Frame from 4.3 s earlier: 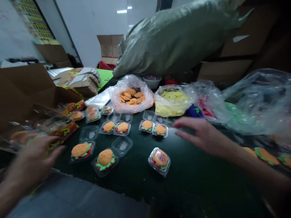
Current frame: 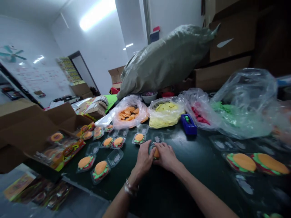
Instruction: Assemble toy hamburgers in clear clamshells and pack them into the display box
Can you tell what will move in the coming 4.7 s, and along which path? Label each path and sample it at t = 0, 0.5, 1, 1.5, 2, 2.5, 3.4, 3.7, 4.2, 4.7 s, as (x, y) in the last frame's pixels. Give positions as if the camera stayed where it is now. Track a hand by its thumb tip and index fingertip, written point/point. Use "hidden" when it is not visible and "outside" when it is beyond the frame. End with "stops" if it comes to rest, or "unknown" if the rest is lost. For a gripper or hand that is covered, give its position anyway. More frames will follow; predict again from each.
toy hamburger in clear clamshell: (156, 153) (190, 194) (189, 193) (194, 195) (192, 193) (195, 193) (194, 199) (193, 197) (193, 200) (195, 202)
left hand: (152, 149)/(150, 142) (181, 158)/(178, 154) (180, 157)/(182, 159) (182, 156)/(185, 159) (184, 156)/(187, 158) (194, 187)/(200, 176) (197, 214)/(191, 180) (193, 213)/(186, 175) (194, 183)/(190, 185) (189, 183)/(187, 189)
right hand: (156, 163)/(154, 146) (199, 215)/(205, 183) (189, 196)/(183, 179) (205, 208)/(202, 185) (197, 204)/(197, 181) (200, 209)/(209, 180) (205, 213)/(197, 183) (203, 211)/(199, 184) (206, 211)/(205, 189) (212, 195)/(212, 196)

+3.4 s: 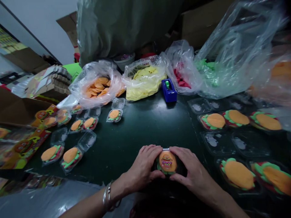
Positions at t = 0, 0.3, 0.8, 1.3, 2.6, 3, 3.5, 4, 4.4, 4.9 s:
toy hamburger in clear clamshell: (167, 162) (166, 162) (169, 167) (170, 167) (160, 156) (171, 177) (172, 143) (187, 145) (192, 158) (169, 193)
left hand: (167, 179)/(164, 149) (163, 179)/(160, 146) (166, 154)/(163, 155) (161, 154)/(160, 159) (147, 148)/(147, 152) (172, 161)/(170, 161) (167, 126)/(166, 126) (187, 159)/(177, 166) (188, 175)/(173, 179) (162, 184)/(159, 183)
right hand: (174, 172)/(170, 150) (173, 171)/(171, 152) (174, 173)/(175, 159) (181, 161)/(181, 161) (176, 158)/(177, 171) (187, 172)/(191, 186) (187, 143)/(190, 155) (206, 153)/(202, 163) (208, 171)/(205, 182) (184, 210)/(184, 210)

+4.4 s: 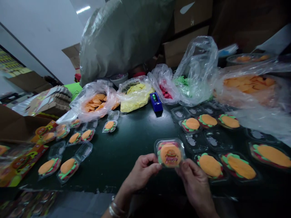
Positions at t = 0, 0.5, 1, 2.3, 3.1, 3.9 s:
toy hamburger in clear clamshell: (170, 154) (151, 188) outside outside outside (103, 179)
left hand: (163, 166)/(155, 172) (147, 179)/(146, 180) outside/(163, 216) outside (152, 214)/(151, 216) (114, 169)/(121, 160)
right hand: (182, 163)/(182, 174) (167, 202)/(168, 204) (164, 217)/outside outside (169, 215)/outside (130, 163)/(140, 173)

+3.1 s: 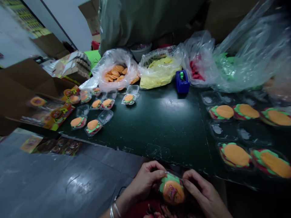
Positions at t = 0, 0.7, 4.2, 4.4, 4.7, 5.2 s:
toy hamburger in clear clamshell: (172, 190) (143, 139) (23, 117) (25, 116) (25, 114) (25, 114)
toy hamburger in clear clamshell: (129, 99) (129, 99) (129, 99) (129, 99) (129, 99) (152, 122)
left hand: (167, 174)/(164, 175) (137, 133)/(141, 128) (43, 118)/(34, 114) (33, 111)/(27, 109) (105, 98)/(108, 97) (145, 120)/(148, 115)
right hand: (183, 179)/(184, 185) (152, 131)/(158, 142) (121, 130)/(116, 125) (119, 129)/(114, 124) (126, 111)/(129, 103) (153, 126)/(153, 114)

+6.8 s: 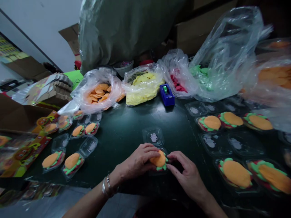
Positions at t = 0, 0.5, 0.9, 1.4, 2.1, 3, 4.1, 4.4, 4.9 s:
toy hamburger in clear clamshell: (159, 159) (157, 160) (157, 160) (157, 160) (157, 160) (163, 176) (180, 214) (183, 184) (184, 186)
left hand: (158, 168)/(162, 158) (149, 142)/(151, 132) (146, 136)/(151, 134) (153, 176)/(164, 168) (153, 179)/(152, 151) (152, 164)/(152, 167) (160, 210)/(162, 203) (166, 191)/(162, 192) (171, 183)/(165, 184)
right hand: (170, 164)/(167, 161) (168, 169)/(162, 161) (163, 171)/(166, 156) (164, 174)/(161, 151) (160, 170)/(155, 151) (171, 176)/(169, 161) (197, 205)/outside (200, 189)/(200, 201) (206, 198)/(200, 203)

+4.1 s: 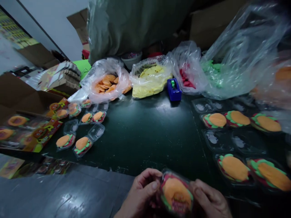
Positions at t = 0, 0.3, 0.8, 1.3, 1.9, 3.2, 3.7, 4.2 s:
toy hamburger in clear clamshell: (176, 194) (183, 172) (185, 176) (187, 183) (182, 168) (141, 135) hidden hidden
left hand: (160, 186)/(161, 182) (167, 172)/(163, 174) (172, 166)/(166, 168) (183, 166)/(179, 164) (168, 160)/(164, 163) (135, 135)/(137, 131) unknown
right hand: (193, 187)/(195, 203) (197, 175)/(196, 185) (202, 182)/(195, 186) (206, 178)/(202, 175) (198, 170)/(195, 169) (176, 89)/(176, 91) (174, 87)/(174, 88) (171, 90)/(172, 90)

